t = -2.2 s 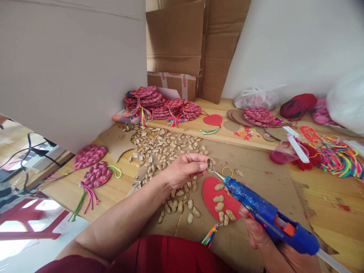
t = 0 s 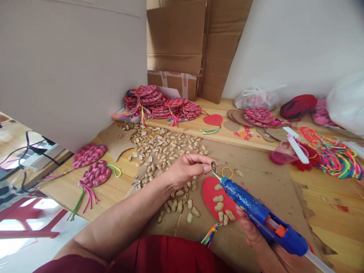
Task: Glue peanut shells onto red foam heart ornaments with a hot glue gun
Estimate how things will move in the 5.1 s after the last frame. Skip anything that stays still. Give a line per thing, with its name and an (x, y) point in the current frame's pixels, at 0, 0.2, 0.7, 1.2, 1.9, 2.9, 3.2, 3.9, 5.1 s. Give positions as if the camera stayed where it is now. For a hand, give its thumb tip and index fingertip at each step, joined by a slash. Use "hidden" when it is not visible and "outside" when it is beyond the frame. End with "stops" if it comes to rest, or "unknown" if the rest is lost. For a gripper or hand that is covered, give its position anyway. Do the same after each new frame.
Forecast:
blue hot glue gun: (262, 215) (256, 213) (275, 189) (260, 187) (260, 188) stops
peanut shell half: (214, 167) (213, 164) (215, 169) hidden hidden (230, 194) stops
left hand: (214, 168)/(214, 165) (213, 167)/(213, 163) (217, 172)/(217, 167) (231, 199)/(227, 194) (231, 199)/(226, 195) (225, 192)/(227, 191) (229, 194)/(230, 195) (230, 194)/(230, 197) (220, 192)/(225, 193)
right hand: (245, 218)/(237, 213) (245, 216)/(234, 217) (259, 193)/(254, 186) (248, 194)/(245, 186) (248, 191)/(244, 185) (248, 191)/(244, 189) (248, 191)/(243, 189) (247, 191)/(244, 188) (244, 193)/(244, 196)

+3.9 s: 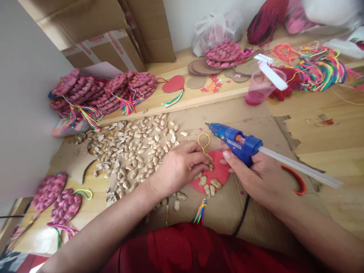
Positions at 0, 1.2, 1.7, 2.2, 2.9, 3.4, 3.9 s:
blue hot glue gun: (237, 142) (237, 143) (236, 144) (236, 144) (235, 140) (236, 142) (249, 155)
red foam heart with tassel: (210, 171) (211, 169) (210, 169) (211, 170) (208, 162) (206, 160) (208, 169)
left hand: (209, 164)/(211, 166) (199, 166)/(205, 165) (207, 164)/(211, 165) (208, 163)/(211, 165) (194, 176)/(196, 173) (196, 169)/(196, 169) (197, 184)/(201, 178)
right hand: (225, 153)/(223, 149) (223, 155)/(227, 157) (223, 155)/(224, 150) (224, 154)/(225, 151) (223, 153)/(224, 146) (220, 157)/(222, 153) (222, 175)/(217, 155)

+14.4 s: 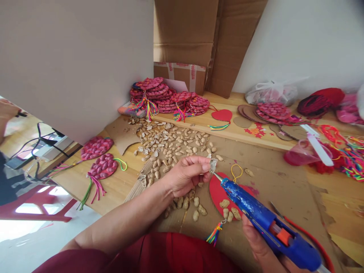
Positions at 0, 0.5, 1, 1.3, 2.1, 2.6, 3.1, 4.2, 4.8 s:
blue hot glue gun: hidden (291, 211) (290, 194) (284, 194) (274, 195) (272, 194) (271, 194) stops
peanut shell half: (213, 165) (210, 161) (229, 184) (230, 185) (229, 189) (229, 189) hidden hidden (227, 191)
left hand: (212, 165)/(212, 168) (208, 161)/(204, 167) (223, 189)/(222, 187) (223, 189)/(224, 189) (224, 189)/(223, 190) (225, 188)/(221, 190) (223, 187)/(222, 189) (222, 188)/(221, 190) (220, 183)/(224, 187)

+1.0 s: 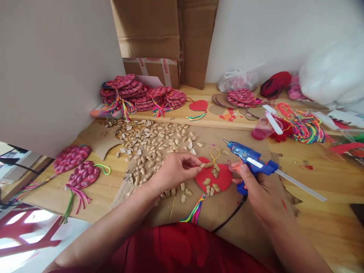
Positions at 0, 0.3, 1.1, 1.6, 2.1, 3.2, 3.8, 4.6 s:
blue hot glue gun: (252, 161) (249, 163) (241, 165) (240, 165) stops
right hand: (239, 163)/(234, 164) (237, 167)/(232, 168) (231, 169)/(225, 168) (230, 169)/(224, 169) (229, 171)/(225, 173) (228, 169)/(222, 166) (230, 168)/(224, 169) (229, 166)/(224, 169)

